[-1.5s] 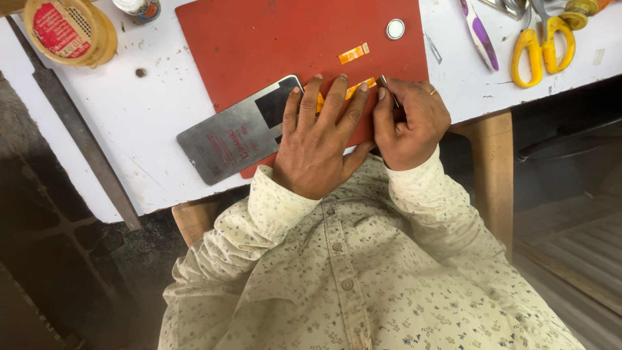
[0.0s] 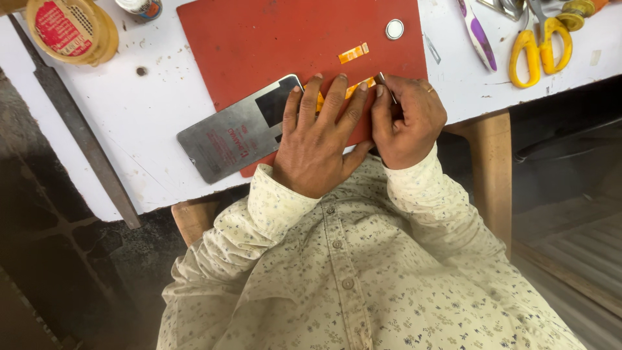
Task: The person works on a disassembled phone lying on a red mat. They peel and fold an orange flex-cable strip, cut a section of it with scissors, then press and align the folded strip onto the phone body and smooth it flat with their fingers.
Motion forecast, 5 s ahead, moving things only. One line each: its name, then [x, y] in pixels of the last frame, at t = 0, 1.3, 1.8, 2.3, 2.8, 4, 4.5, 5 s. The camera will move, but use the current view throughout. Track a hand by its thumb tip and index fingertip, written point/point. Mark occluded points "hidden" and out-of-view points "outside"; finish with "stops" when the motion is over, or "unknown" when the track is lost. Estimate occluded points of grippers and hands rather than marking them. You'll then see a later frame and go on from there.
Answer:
small metal blade: [386, 86] [386, 85] [385, 84] [386, 85] [386, 86] [385, 87] [385, 89] [409, 87]
right hand: [385, 88]/[385, 80] [384, 88]/[385, 80] [384, 89]/[384, 79] [383, 89]/[385, 80] [384, 89]/[384, 80] [383, 89]/[384, 80] [383, 90]/[384, 81] [408, 93]/[415, 88]

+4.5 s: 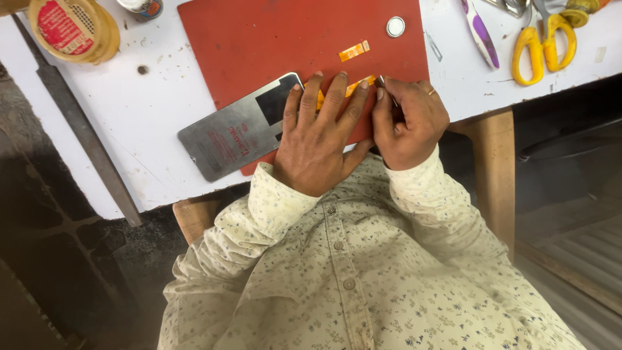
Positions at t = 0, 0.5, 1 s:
small metal blade: [387, 87] [411, 86] [435, 95]
right hand: [385, 88]/[386, 80] [410, 92]/[418, 87] [429, 99]/[433, 99]

